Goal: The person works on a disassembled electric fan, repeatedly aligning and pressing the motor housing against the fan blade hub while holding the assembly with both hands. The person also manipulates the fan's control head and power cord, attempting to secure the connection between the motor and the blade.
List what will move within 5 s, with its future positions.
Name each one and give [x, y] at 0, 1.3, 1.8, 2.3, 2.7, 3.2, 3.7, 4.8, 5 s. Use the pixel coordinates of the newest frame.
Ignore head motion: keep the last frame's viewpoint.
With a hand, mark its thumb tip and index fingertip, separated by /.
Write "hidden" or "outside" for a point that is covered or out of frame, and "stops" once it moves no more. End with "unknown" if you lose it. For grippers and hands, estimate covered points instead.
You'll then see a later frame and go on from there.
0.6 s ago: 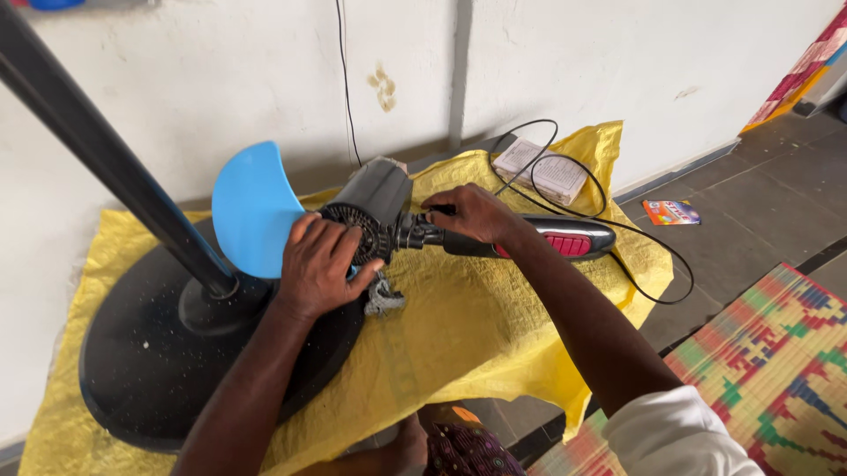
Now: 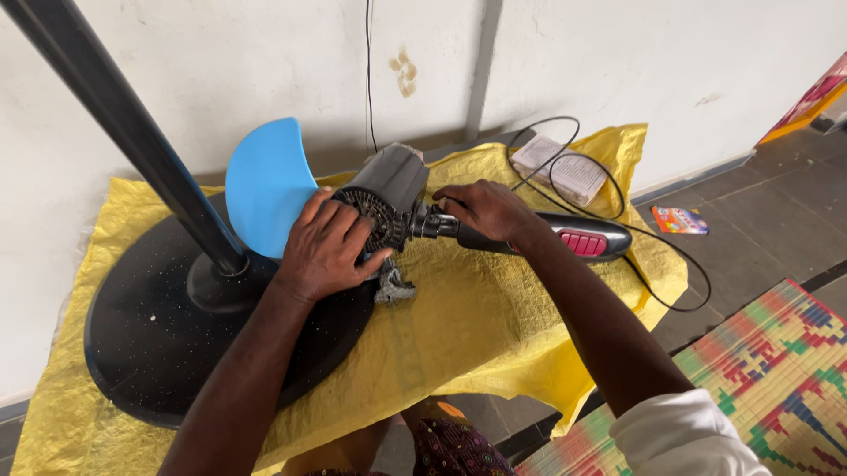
left hand: [386, 251]/[364, 224] [379, 235]/[360, 228] [382, 242]/[359, 235] [384, 245]/[360, 240] [387, 247]/[363, 238] [385, 241]/[364, 233] [384, 246]/[359, 241] stops
right hand: [441, 205]/[437, 197] [444, 202]/[461, 199] [442, 207]/[454, 198] [450, 216]/[466, 216] [451, 217]/[466, 215] [452, 213]/[466, 209] [450, 213]/[466, 205] [571, 270]/[589, 236] [575, 277]/[596, 234]

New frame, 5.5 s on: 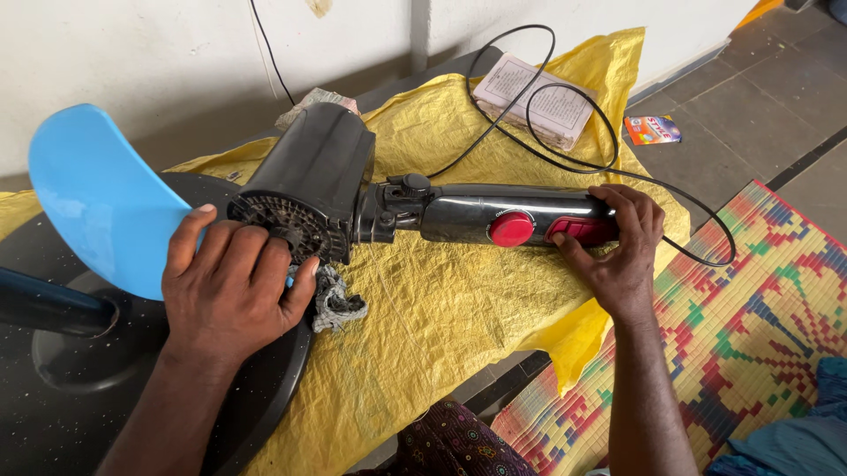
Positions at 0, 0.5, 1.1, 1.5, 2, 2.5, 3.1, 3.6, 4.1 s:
right hand: [555, 243]/[591, 193] [583, 240]/[599, 194] [555, 250]/[590, 188] [564, 244]/[590, 189] [586, 250]/[597, 193] [590, 251]/[597, 192] [602, 241]/[599, 195] [583, 250]/[594, 194] [571, 249]/[591, 190]

